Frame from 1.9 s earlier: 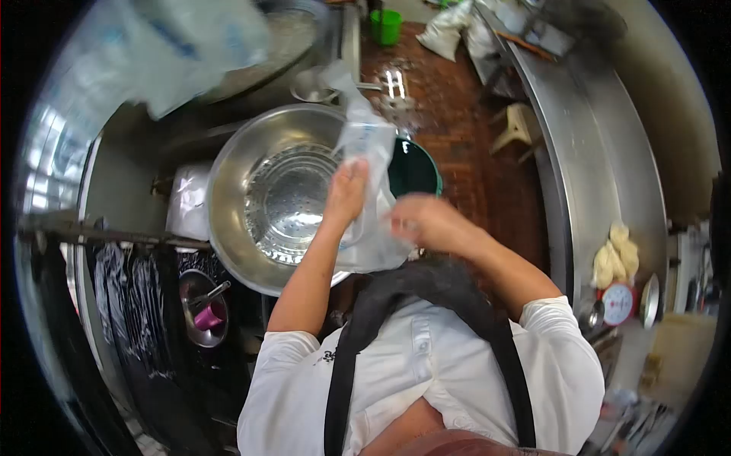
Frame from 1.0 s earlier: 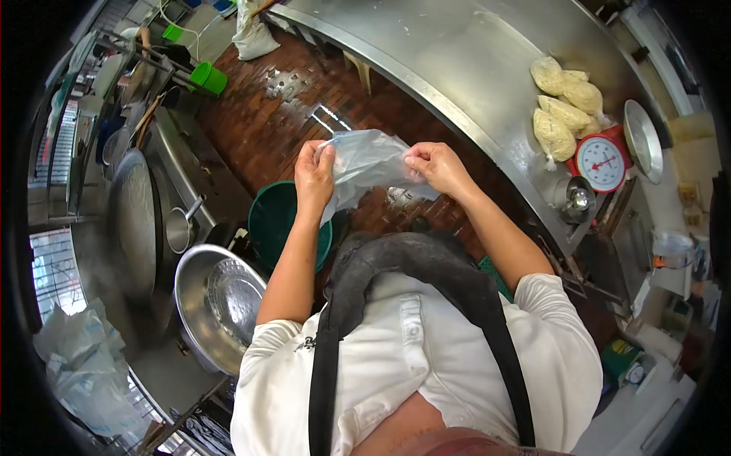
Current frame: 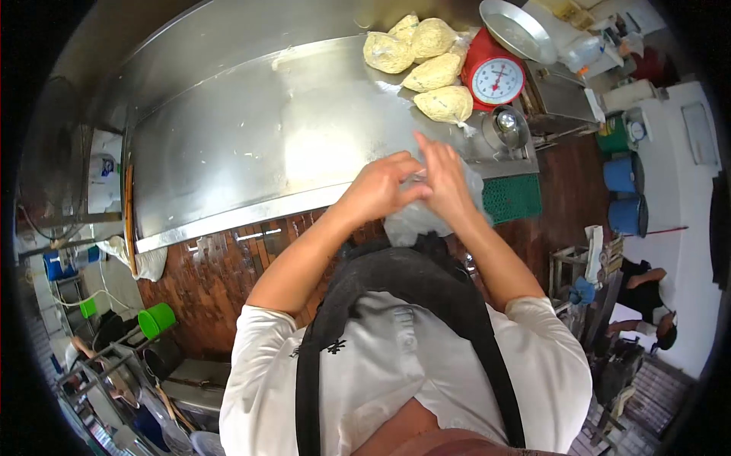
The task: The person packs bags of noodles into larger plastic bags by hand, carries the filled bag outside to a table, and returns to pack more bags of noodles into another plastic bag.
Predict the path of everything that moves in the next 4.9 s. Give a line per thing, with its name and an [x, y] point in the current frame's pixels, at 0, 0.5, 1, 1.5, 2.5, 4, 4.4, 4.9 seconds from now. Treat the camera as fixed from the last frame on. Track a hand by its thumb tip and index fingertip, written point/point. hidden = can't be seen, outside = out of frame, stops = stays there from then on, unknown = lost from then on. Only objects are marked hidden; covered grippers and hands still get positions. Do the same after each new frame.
large clear plastic bag: [432, 207] [409, 171] [417, 154] [410, 133] [391, 111] [391, 107] [395, 78] [391, 78]
bag of yellow noodles: [432, 38] [433, 33] [430, 39] [421, 124] [380, 63] [380, 63] [380, 63] hidden
bag of yellow noodles: [387, 52] [387, 52] [387, 52] [387, 52] [435, 54] [408, 85] [408, 85] hidden
bag of yellow noodles: [444, 104] [444, 104] [444, 104] [444, 104] [444, 104] [444, 104] [471, 79] [372, 75]
left hand: [406, 175]/[406, 162] [329, 166]/[326, 159] [349, 119]/[343, 129] [363, 105]/[357, 122] [338, 86]/[352, 95] [316, 89]/[329, 97] [354, 35]/[364, 43] [327, 51]/[338, 60]
right hand: [426, 174]/[425, 143] [441, 35]/[455, 25] [439, 15]/[441, 8] [445, 74]/[442, 75] [463, 24]/[462, 30] [468, 106]/[462, 116] [502, 67]/[492, 66] [435, 65]/[450, 65]

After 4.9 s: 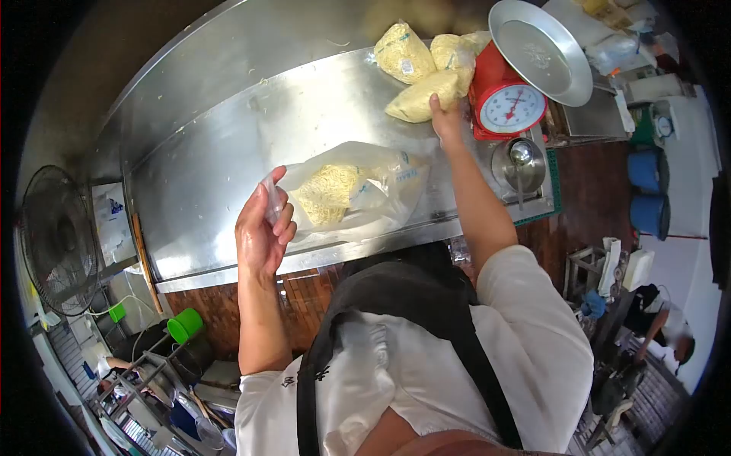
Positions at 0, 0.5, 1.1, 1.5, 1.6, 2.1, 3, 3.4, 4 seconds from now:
large clear plastic bag: [352, 190] [351, 172] [339, 196] [332, 189] [334, 183] [359, 165] [345, 180] [350, 189] [353, 185]
bag of yellow noodles: [424, 97] [389, 78] [384, 77] [348, 139] [327, 158] [326, 175] [326, 175] hidden hidden
bag of yellow noodles: [404, 52] [404, 52] [404, 52] [404, 52] [404, 52] [396, 52] [398, 99] [323, 171] [321, 171]
left hand: [260, 183]/[283, 170] [270, 147]/[300, 134] [274, 187]/[296, 180] [254, 138]/[283, 125] [257, 147]/[286, 134] [295, 186]/[309, 176] [269, 158]/[289, 140] [279, 151]/[284, 133] [270, 154]/[276, 135]
right hand: [432, 97]/[453, 91] [381, 91]/[371, 110] [390, 78]/[381, 91] [348, 190]/[345, 176] [346, 168]/[342, 144] [392, 53]/[419, 37] [416, 80]/[416, 70] [331, 160]/[343, 143] [326, 164]/[341, 144]

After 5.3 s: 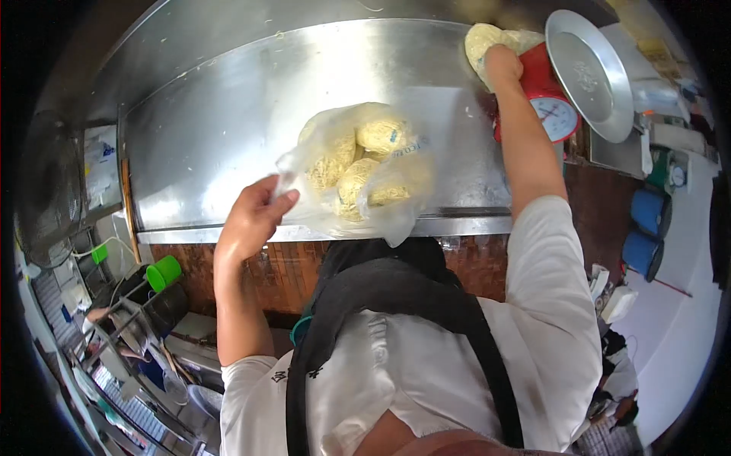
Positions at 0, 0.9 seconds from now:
large clear plastic bag: [360, 169] [356, 188]
bag of yellow noodles: [484, 50] [311, 198]
left hand: [297, 191]/[294, 178] [263, 159]/[290, 146]
right hand: [487, 51]/[491, 52] [420, 221]/[423, 205]

